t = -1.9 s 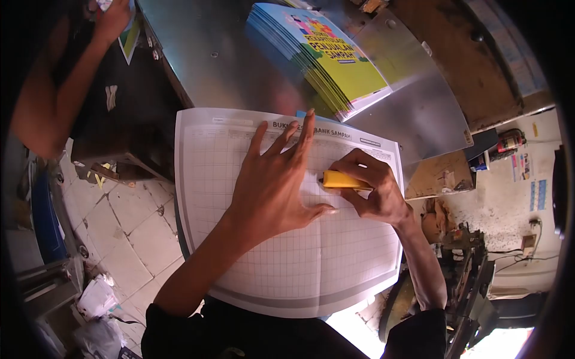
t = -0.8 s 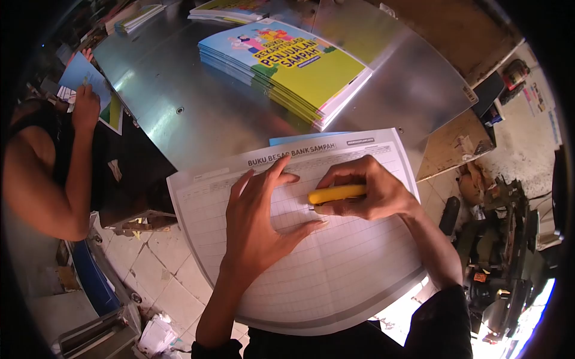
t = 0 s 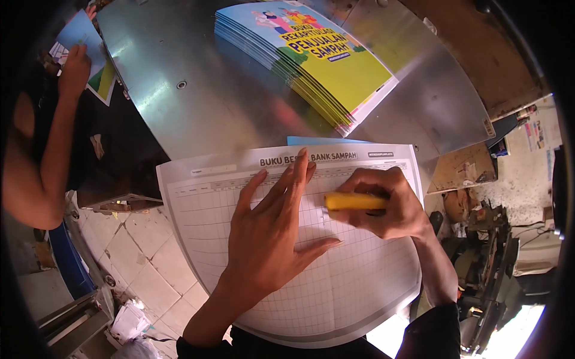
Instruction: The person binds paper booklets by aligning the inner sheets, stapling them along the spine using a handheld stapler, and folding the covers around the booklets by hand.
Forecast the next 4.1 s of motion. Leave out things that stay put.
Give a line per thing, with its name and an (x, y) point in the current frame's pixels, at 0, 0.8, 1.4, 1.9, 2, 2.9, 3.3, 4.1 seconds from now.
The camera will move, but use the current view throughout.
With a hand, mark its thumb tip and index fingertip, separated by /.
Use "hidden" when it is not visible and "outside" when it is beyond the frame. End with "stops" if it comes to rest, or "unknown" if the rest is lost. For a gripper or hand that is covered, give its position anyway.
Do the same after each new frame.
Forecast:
yellow handheld stapler: (355, 202) (353, 202) (370, 203) (356, 236) (355, 236) (358, 237) (348, 242) (410, 198)
open booklet with ledger pages and colorful cover: (305, 242) (298, 234) (323, 255) (310, 261) (303, 258) (280, 237) (301, 247) (326, 267)
left hand: (335, 243)/(307, 152) (337, 243)/(308, 152) (337, 254)/(314, 160) (335, 252)/(302, 157) (335, 252)/(298, 156) (326, 251)/(301, 160) (338, 249)/(302, 154) (341, 273)/(316, 161)
right hand: (339, 218)/(343, 197) (341, 218)/(340, 197) (356, 219)/(355, 194) (356, 246)/(343, 228) (355, 245)/(342, 229) (351, 242)/(337, 223) (346, 249)/(336, 228) (388, 207)/(407, 188)

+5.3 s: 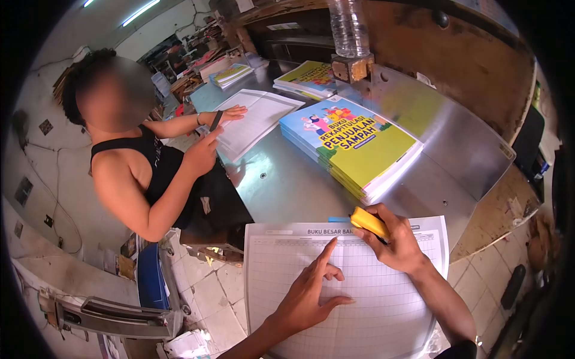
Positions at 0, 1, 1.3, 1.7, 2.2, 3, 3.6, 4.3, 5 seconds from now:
yellow handheld stapler: (370, 223) (370, 229) (377, 246) (380, 245) (400, 280) (364, 290) stops
open booklet with ledger pages and colorful cover: (343, 292) (347, 297) (338, 302) (343, 291) (352, 271) (328, 263) (314, 261) stops
left hand: (353, 300)/(331, 240) (346, 302)/(321, 240) (343, 301)/(319, 241) (244, 270)/(241, 257) (229, 256)/(221, 235) (341, 306)/(331, 262) (339, 305)/(332, 265) unknown
right hand: (362, 233)/(365, 214) (362, 238)/(361, 221) (364, 253)/(364, 236) (369, 254)/(368, 239) (388, 289)/(390, 265) (361, 297)/(354, 279) (366, 295)/(351, 278) (361, 296)/(352, 277) (370, 294)/(352, 277)

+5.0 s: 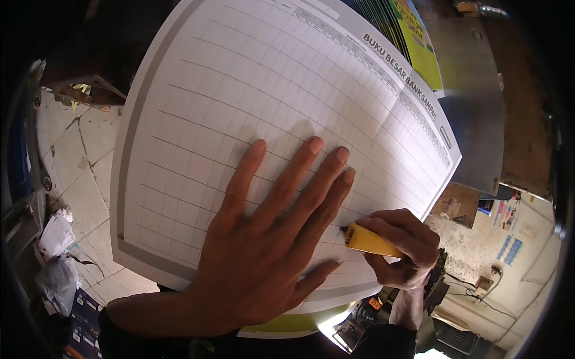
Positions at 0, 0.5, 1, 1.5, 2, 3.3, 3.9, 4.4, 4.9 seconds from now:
yellow handheld stapler: (372, 241) (362, 244) (369, 241) (367, 248) (368, 243) (392, 197) (370, 246) stops
open booklet with ledger pages and colorful cover: (301, 157) (298, 156) (296, 155) (293, 155) hidden (313, 158) (305, 159) (300, 164) hidden
right hand: (364, 242)/(365, 218) (358, 243)/(359, 220) (356, 245)/(361, 217) (355, 249)/(355, 223) (362, 247)/(363, 218) (375, 215)/(368, 200) (359, 249)/(362, 223) (355, 252)/(359, 220) (359, 247)/(356, 222)

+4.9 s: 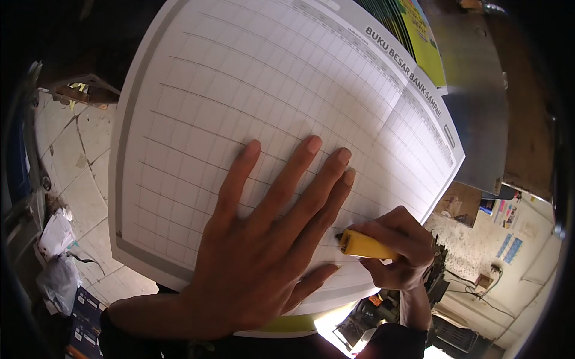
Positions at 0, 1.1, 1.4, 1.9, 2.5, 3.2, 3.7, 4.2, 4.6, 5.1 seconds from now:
yellow handheld stapler: (368, 246) (360, 253) (359, 257) (443, 258) (479, 243) (506, 216) (506, 212) (490, 213) (485, 206) (490, 208)
open booklet with ledger pages and colorful cover: hidden (325, 167) (356, 182) (387, 206) (403, 214) (406, 209) (403, 210) (408, 213) (412, 209) (403, 196)
right hand: (359, 249)/(357, 224) (351, 254)/(345, 249) (355, 255)/(356, 251) (436, 250)/(459, 248) (481, 232)/(480, 232) (501, 202)/(501, 208) (499, 200)/(499, 206) (486, 214)/(498, 214) (481, 208)/(493, 206) (487, 208)/(497, 209)

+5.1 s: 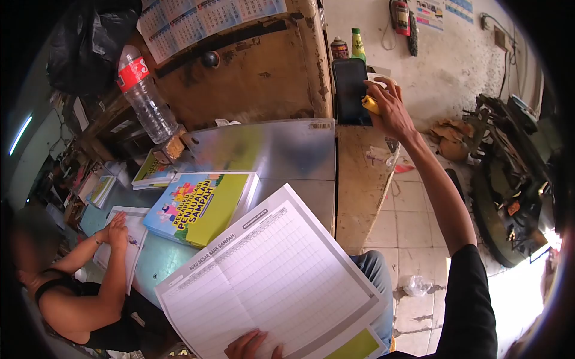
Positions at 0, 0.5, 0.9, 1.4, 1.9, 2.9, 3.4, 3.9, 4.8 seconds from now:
yellow handheld stapler: (371, 105) (373, 103) (381, 97) (386, 92) (395, 86) (280, 330) (286, 329) (288, 328) (292, 331)
open booklet with ledger pages and colorful cover: (259, 287) (261, 284) (260, 298) (217, 303) (108, 272) (234, 321) (237, 325) (242, 327) (250, 326)
left hand: (280, 345)/(265, 334) (278, 345)/(263, 333) (207, 279)/(185, 264) (170, 266)/(161, 255) (100, 301)/(89, 265) (272, 348)/(256, 319) (272, 347)/(260, 320) (275, 348)/(261, 321) (279, 338)/(265, 319)
right hand: (373, 108)/(370, 95) (373, 108)/(371, 92) (378, 103)/(373, 84) (384, 97)/(379, 79) (387, 87)/(383, 78) (288, 336)/(267, 326) (298, 328)/(269, 325) (298, 328)/(273, 325) (300, 329)/(278, 325)

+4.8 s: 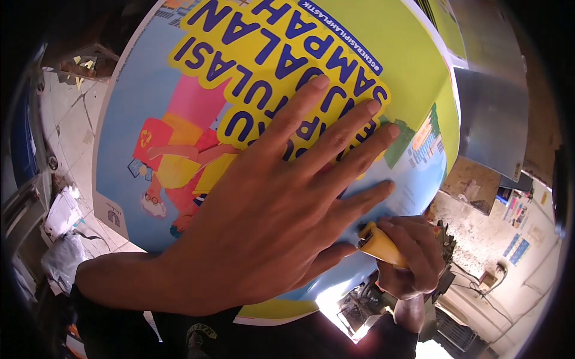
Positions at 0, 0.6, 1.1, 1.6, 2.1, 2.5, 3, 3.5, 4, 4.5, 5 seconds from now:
yellow handheld stapler: (382, 246) (373, 247) (453, 191) (444, 188) (440, 185) (441, 185) (440, 185) (451, 187) (427, 221) (408, 219) (399, 216)
open booklet with ledger pages and colorful cover: (296, 139) (344, 143) (404, 174) (408, 177) (422, 191) (412, 192) (332, 141) (374, 156) (332, 215) (353, 218) (296, 172)
left hand: (328, 218)/(363, 180) (351, 252)/(389, 194) (356, 260)/(391, 207) (372, 229)/(399, 188) (339, 238)/(351, 202) (357, 246)/(395, 226) (327, 254)/(390, 227) (42, 156)/(68, 125) (101, 244)/(95, 218) (362, 246)/(401, 154) (356, 238)/(376, 148)
right hand: (375, 241)/(383, 221) (365, 245)/(380, 233) (443, 200)/(455, 171) (436, 193)/(451, 173) (430, 191)/(450, 166) (432, 190)/(444, 169) (436, 185)/(442, 158) (443, 192)/(446, 160) (411, 234)/(426, 200) (395, 228)/(411, 202) (391, 223)/(394, 189)

